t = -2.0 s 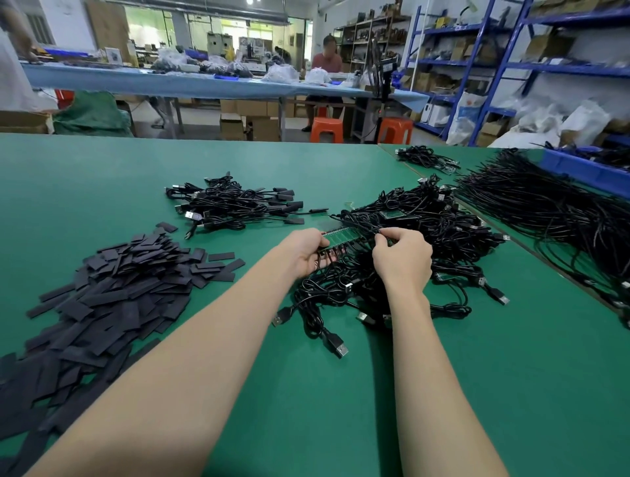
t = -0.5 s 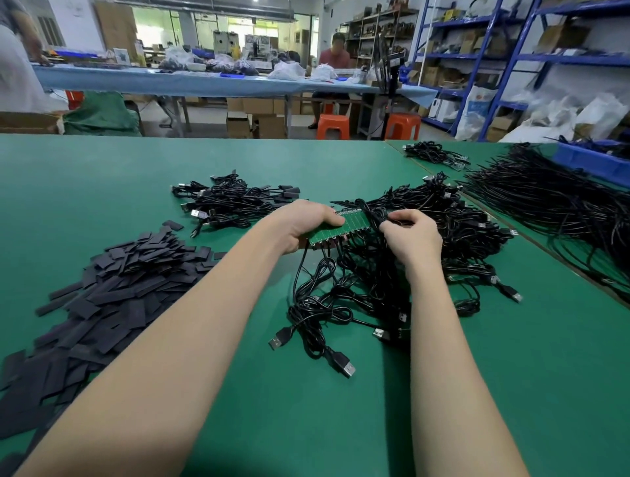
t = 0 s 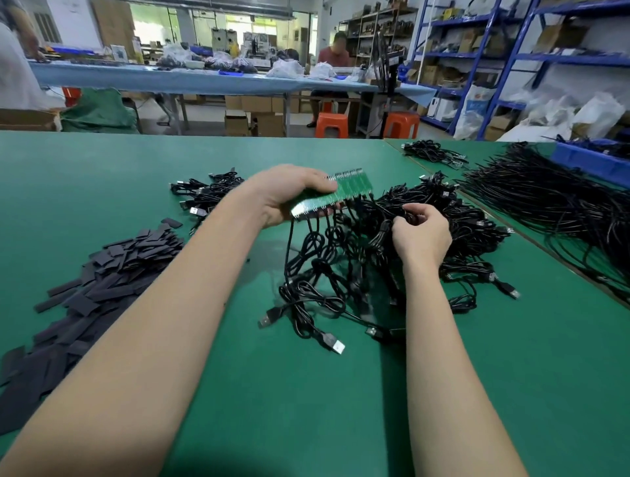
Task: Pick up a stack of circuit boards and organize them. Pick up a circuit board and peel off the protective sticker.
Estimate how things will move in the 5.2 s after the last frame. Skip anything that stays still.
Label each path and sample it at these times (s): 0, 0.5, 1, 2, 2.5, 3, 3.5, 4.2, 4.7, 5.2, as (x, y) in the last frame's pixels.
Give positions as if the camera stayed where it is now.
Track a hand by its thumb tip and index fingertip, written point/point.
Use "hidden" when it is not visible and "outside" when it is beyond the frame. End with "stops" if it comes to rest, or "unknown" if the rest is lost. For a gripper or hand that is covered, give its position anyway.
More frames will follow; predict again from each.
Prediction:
green circuit board panel with black USB cables: (329, 234) (300, 205) (267, 211) (259, 239) (272, 216) (264, 218) (212, 307) (224, 312) (229, 314) (241, 310)
bundled black USB cable with small board: (300, 307) (287, 294) (275, 300) (274, 312) (289, 310) (300, 317) (416, 366) (345, 318) (369, 305) (443, 358)
left hand: (334, 192)/(336, 194) (312, 157)/(314, 154) (279, 166)/(279, 162) (271, 147)/(286, 172) (235, 244)/(248, 260) (164, 216)/(190, 234) (205, 242)/(213, 244) (211, 258)/(218, 266) (227, 254)/(206, 248) (268, 274)/(219, 220)
right hand: (406, 219)/(405, 203) (349, 213)/(339, 209) (352, 221)/(355, 211) (227, 242)/(277, 169) (300, 153)/(309, 165) (312, 157)/(292, 169) (236, 231)/(198, 267) (311, 312)/(309, 301) (347, 272)/(334, 260) (285, 259)/(294, 254)

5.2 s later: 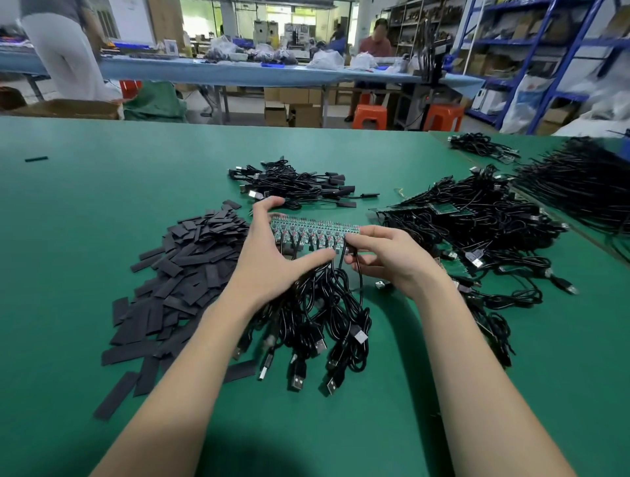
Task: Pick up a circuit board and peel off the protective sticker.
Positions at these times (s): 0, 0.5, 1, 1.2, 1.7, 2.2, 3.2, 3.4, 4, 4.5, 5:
green circuit board panel with black USB cables: (313, 277) (314, 280) (314, 286) (318, 288) (315, 297) (296, 297) stops
small circuit board with coiled USB cable: hidden hidden hidden hidden (374, 274) (349, 263) (328, 266) (323, 267) (326, 267) (335, 262) (338, 262)
left hand: (333, 250)/(288, 200) (302, 221)/(290, 224) (348, 190)/(336, 229) (337, 187)/(331, 231) (336, 199)/(333, 240) (326, 216)/(333, 223) (241, 187)/(237, 182) (240, 215)/(236, 213) (254, 194)/(249, 200) (290, 223)/(296, 227) (302, 223)/(301, 228)
right hand: (342, 240)/(350, 236) (358, 230)/(356, 245) (344, 231)/(342, 234) (342, 232)/(338, 237) (355, 225)/(357, 230) (331, 210)/(335, 204) (314, 231)/(314, 231) (307, 233)/(308, 235) (310, 231)/(311, 232) (314, 228)/(317, 223) (311, 229)/(314, 221)

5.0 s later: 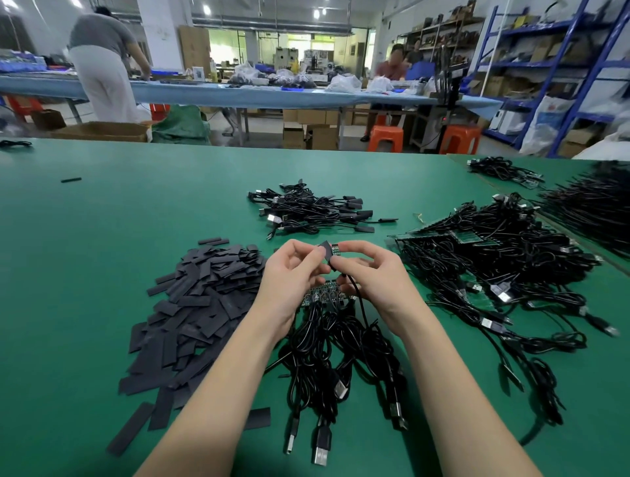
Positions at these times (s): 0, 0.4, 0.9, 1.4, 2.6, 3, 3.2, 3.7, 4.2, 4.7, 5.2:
small circuit board with coiled USB cable: (357, 293) (359, 294) (356, 297) (353, 296) (361, 293) (367, 291) (363, 288) (350, 285) (349, 281) (342, 289) (342, 289)
flat black heat-shrink sleeve: (326, 251) (319, 252) (312, 247) (309, 245) (346, 238) (368, 230) (367, 222) (355, 256) (362, 243) (380, 237) (384, 234)
left hand: (321, 251)/(320, 257) (318, 249)/(309, 242) (302, 241)/(299, 233) (301, 241)/(297, 233) (328, 255)/(333, 248) (359, 271)/(351, 258) (349, 265)/(346, 260) (340, 252)/(339, 252) (327, 246)/(325, 240) (346, 248)/(349, 249) (344, 250)/(351, 253)
right hand: (330, 259)/(333, 250) (326, 263)/(334, 257) (330, 273)/(328, 264) (327, 275)/(326, 264) (330, 254)/(341, 245) (351, 241)/(348, 246) (354, 232)/(342, 229) (347, 258)/(342, 272) (359, 245)/(348, 229) (371, 237)/(366, 237) (373, 233)/(372, 233)

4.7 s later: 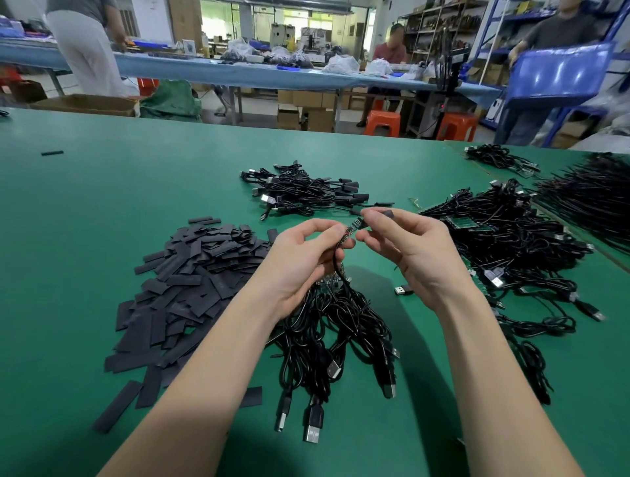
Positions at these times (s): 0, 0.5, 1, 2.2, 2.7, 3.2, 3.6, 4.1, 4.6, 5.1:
small circuit board with coiled USB cable: (338, 269) (337, 270) (337, 271) (340, 272) (343, 273) (345, 277) (346, 279) (347, 281) (343, 285) (339, 280)
flat black heat-shrink sleeve: (378, 216) (382, 214) (383, 216) (373, 229) (377, 230) (377, 233) (377, 233) (374, 239) (369, 250) (349, 234)
left hand: (343, 228)/(345, 229) (340, 230)/(347, 233) (341, 233)/(348, 236) (347, 238)/(344, 238) (351, 253)/(354, 243) (353, 256)/(357, 249) (351, 258)/(354, 254) (353, 258)/(356, 255) (358, 268)/(349, 261) (344, 254)/(335, 249)
right hand: (369, 217)/(364, 217) (372, 212)/(370, 213) (367, 219)/(367, 219) (357, 229)/(353, 234) (377, 228)/(372, 223) (379, 231)/(371, 229) (374, 232)/(366, 233) (371, 240)/(365, 238) (366, 252)/(359, 250) (346, 237)/(350, 215)

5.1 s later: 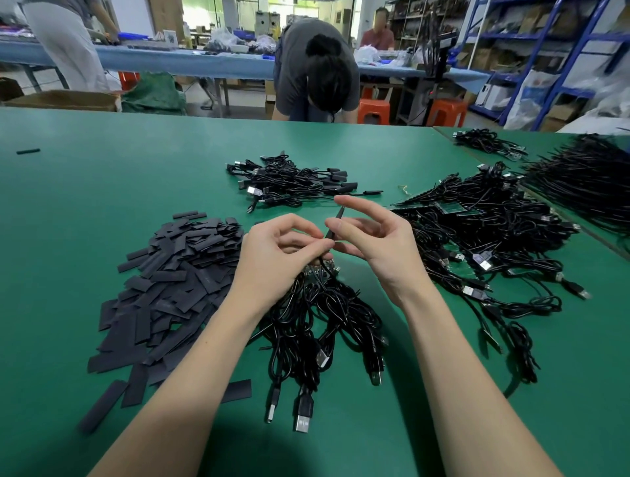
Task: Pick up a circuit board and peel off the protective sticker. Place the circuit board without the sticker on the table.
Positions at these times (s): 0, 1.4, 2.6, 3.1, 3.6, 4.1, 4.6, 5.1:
small circuit board with coiled USB cable: (327, 269) (324, 268) (363, 247) (364, 241) (311, 169) (310, 177) hidden hidden
flat black heat-shrink sleeve: (335, 222) (330, 229) (373, 186) (404, 183) (341, 172) (337, 175) stops
left hand: (331, 243)/(321, 238) (331, 246)/(319, 243) (370, 268)/(366, 266) (374, 236)/(369, 235) (304, 158)/(302, 152) (315, 210)/(311, 212) (309, 219)/(307, 245) (307, 191)/(307, 242)
right hand: (332, 226)/(335, 203) (332, 215)/(334, 206) (378, 176)/(383, 171) (413, 191)/(403, 199) (388, 221)/(380, 219) (358, 226)/(355, 226) (314, 243)/(325, 243) (306, 237)/(313, 239)

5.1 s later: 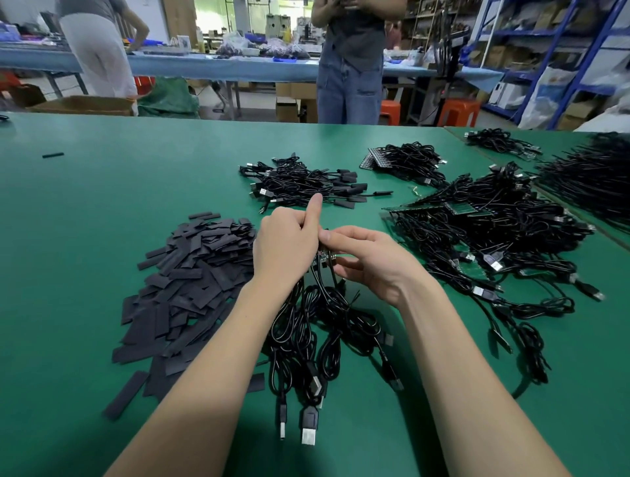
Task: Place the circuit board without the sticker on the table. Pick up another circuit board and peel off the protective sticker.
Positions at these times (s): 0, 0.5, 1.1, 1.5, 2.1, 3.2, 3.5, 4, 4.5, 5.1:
green circuit board panel with black USB cables: (302, 303) (301, 308) (307, 319) (307, 329) stops
small circuit board with coiled USB cable: (333, 275) (332, 280) (372, 266) (367, 272) (365, 271) (356, 298) (353, 293) (352, 288) stops
flat black heat-shrink sleeve: hidden hidden (292, 231) (292, 231) (292, 231) (281, 238) (319, 232) (393, 222) (384, 227) (383, 225)
left hand: (318, 192)/(318, 242) (313, 192)/(311, 244) (362, 246)/(365, 266) (371, 284)/(359, 288) (367, 241)/(357, 238) (337, 260)/(345, 250) (341, 266)/(351, 257) (360, 258)/(363, 249) stops
right hand: (316, 237)/(324, 239) (315, 237)/(311, 239) (370, 213)/(375, 216) (361, 261)/(360, 242) (361, 241)/(359, 230) (287, 236)/(269, 234) (268, 211)/(259, 211) (399, 213)/(403, 217) (385, 227)/(383, 218) (382, 228)/(380, 217)

